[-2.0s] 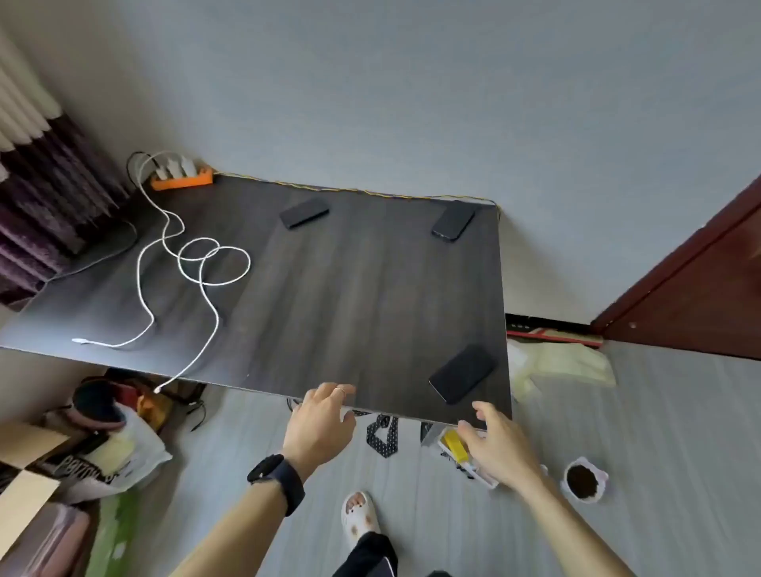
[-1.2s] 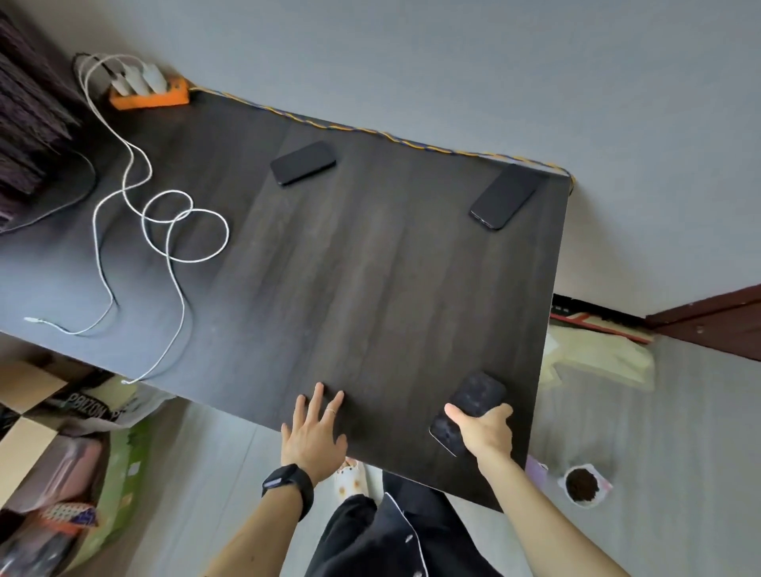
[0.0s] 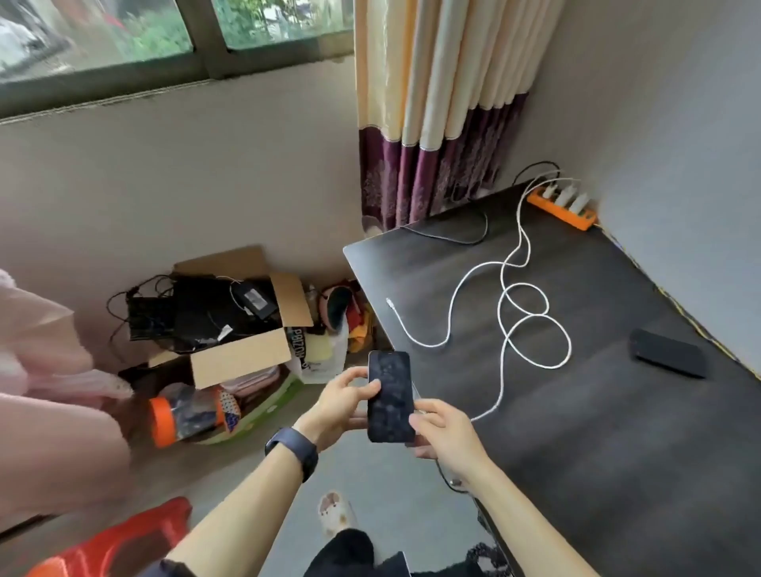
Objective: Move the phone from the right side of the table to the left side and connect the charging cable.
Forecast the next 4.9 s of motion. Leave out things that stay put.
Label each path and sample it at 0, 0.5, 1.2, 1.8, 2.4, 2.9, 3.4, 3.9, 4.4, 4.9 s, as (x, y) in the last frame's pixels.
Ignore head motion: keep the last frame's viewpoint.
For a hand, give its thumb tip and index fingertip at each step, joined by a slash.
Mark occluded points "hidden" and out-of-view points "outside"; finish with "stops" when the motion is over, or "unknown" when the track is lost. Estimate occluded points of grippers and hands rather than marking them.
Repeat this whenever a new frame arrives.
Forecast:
black smartphone: (390, 396) (354, 303) (405, 273) stops
dark multi-head charging cable: (458, 242) (458, 242) (458, 242) (443, 239) (394, 196) (438, 216) (468, 231) (473, 214) (503, 233) (481, 264)
left hand: (382, 384)/(381, 376) (345, 287)/(348, 283) (357, 262)/(367, 253) (391, 226)/(392, 225) (406, 163)/(394, 165) (360, 205)/(353, 215) (415, 198)/(399, 209) (413, 196)/(415, 207) (436, 206)/(435, 227) (413, 204)/(414, 202)
right hand: (414, 418)/(407, 406) (369, 301)/(369, 305) (407, 276)/(409, 280) (417, 277)/(417, 280) (366, 192)/(365, 198) (501, 179)/(486, 178) (447, 203)/(436, 205) (478, 235)/(465, 243) (491, 224)/(476, 225) (438, 255)/(426, 255)

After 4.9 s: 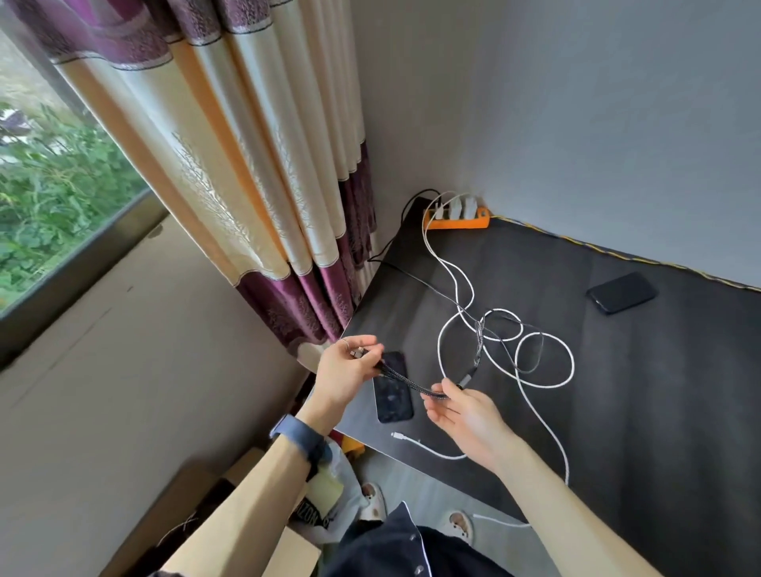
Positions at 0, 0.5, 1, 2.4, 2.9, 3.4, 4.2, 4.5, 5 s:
black smartphone: (392, 388) (392, 388) (392, 388) (372, 377) (371, 342) (381, 356) (377, 345) (368, 350) (322, 353)
dark multi-head charging cable: (478, 351) (463, 345) (457, 315) (457, 340) (435, 321) (436, 335) (438, 347) (435, 340) (385, 351)
left hand: (380, 348)/(375, 341) (383, 341)/(385, 351) (411, 355)/(405, 377) (389, 365)/(381, 374) (362, 351)/(367, 331) (375, 365)/(381, 364) (373, 362)/(355, 330) (356, 368)/(346, 332) (308, 370)/(327, 330)
right hand: (442, 381)/(431, 389) (421, 376)/(404, 402) (404, 376)/(413, 372) (421, 407)/(418, 413) (406, 387)/(393, 390) (396, 385)/(389, 389) (400, 391)/(396, 400) (381, 391)/(381, 411) (376, 366)/(372, 375)

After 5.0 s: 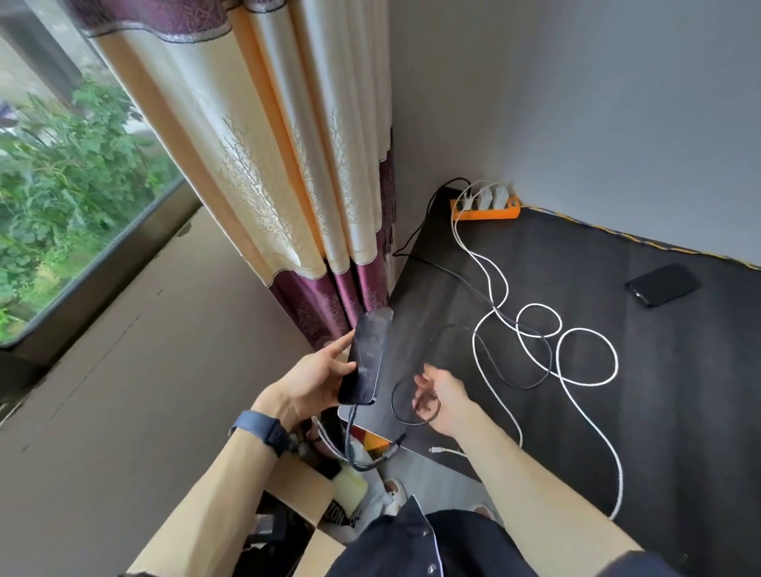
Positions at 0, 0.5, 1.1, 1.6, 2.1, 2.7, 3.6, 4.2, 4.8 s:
black smartphone: (366, 356) (366, 379) (350, 384) (395, 383) (395, 381) (423, 376) (435, 384) (419, 372) (389, 373)
dark multi-head charging cable: (428, 351) (424, 398) (362, 309) (431, 354) (417, 348) (417, 320) (388, 320) (376, 438) (377, 420)
left hand: (356, 375)/(372, 332) (363, 371)/(369, 372) (346, 372)/(343, 369) (388, 372)/(379, 366) (387, 367)/(365, 366) (361, 357)/(367, 337) (348, 356)/(359, 329) (332, 424)/(337, 419) (377, 404)/(366, 376)
right hand: (420, 367)/(416, 376) (363, 417)/(374, 433) (396, 328)/(382, 320) (454, 406)/(455, 411) (389, 396)/(409, 385) (420, 389)/(450, 361) (404, 396)/(450, 366) (388, 394)/(431, 360) (402, 405)/(401, 369)

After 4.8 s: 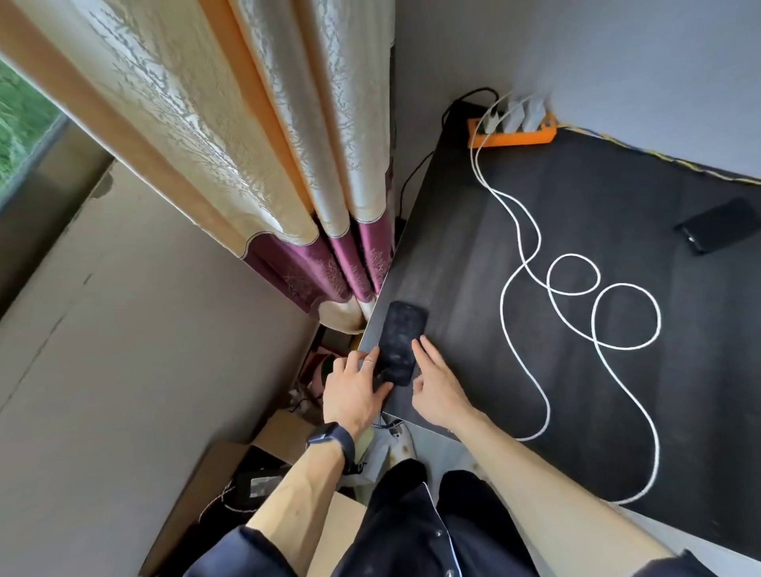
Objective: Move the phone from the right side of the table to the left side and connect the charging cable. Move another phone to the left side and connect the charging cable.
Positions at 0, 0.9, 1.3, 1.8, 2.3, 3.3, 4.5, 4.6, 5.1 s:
black smartphone: (718, 226) (718, 226) (718, 226) (718, 226) (746, 244) (572, 426) (490, 410) (540, 415) (687, 445)
white charging cable: (503, 295) (503, 295) (503, 295) (503, 295) (503, 295) (503, 295) (519, 332) (546, 333) (605, 418)
left hand: (390, 382)/(374, 349) (397, 389)/(376, 350) (571, 362)/(568, 328) (706, 295)/(690, 261) (730, 279)/(712, 247) (547, 434)/(551, 401) (483, 428)/(488, 405) (529, 436)/(537, 410) (666, 463)/(674, 440)
right hand: (418, 383)/(415, 341) (478, 412)/(483, 372) (679, 431)/(689, 400) (756, 383)/outside (744, 385)/outside (593, 405)/(584, 394) (645, 468)/(631, 441) (707, 480)/(685, 455) outside

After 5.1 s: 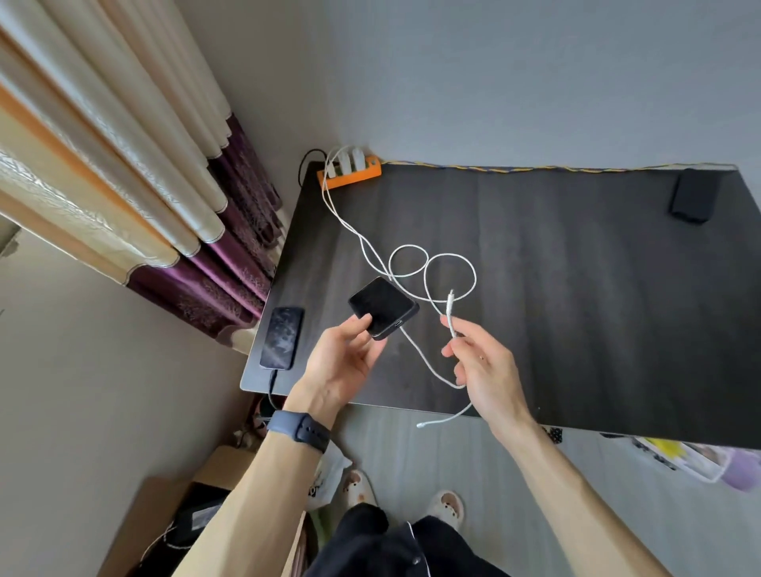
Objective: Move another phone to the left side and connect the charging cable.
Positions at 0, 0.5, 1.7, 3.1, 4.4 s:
black smartphone: (384, 307) (367, 271) (362, 291) (372, 286) (326, 370)
white charging cable: (407, 335) (379, 315) (357, 253) (402, 343) (373, 297)
left hand: (376, 321)/(381, 308) (351, 289)/(360, 276) (353, 307)/(358, 295) (364, 322)/(336, 271) (308, 398)/(307, 347)
right hand: (459, 338)/(443, 317) (449, 315)/(445, 325) (390, 321)/(389, 313) (402, 339)/(399, 358) (372, 354)/(372, 356)

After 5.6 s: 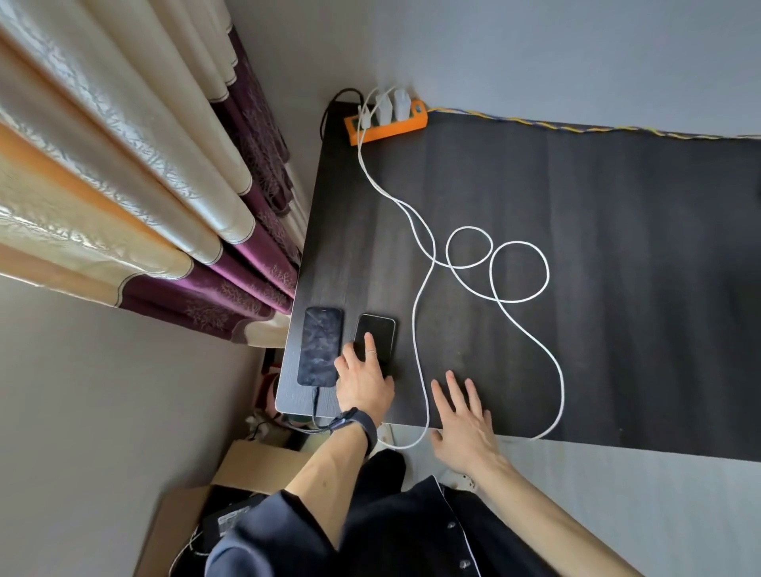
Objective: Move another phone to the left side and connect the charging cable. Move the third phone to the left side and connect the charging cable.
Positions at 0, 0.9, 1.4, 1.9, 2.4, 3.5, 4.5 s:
left hand: (388, 376)/(365, 334) (393, 375)/(364, 335) (481, 407)/(475, 377) (746, 533)/(736, 487) outside outside outside
right hand: (436, 429)/(438, 379) (445, 427)/(441, 383) (620, 484)/(613, 466) outside outside outside outside

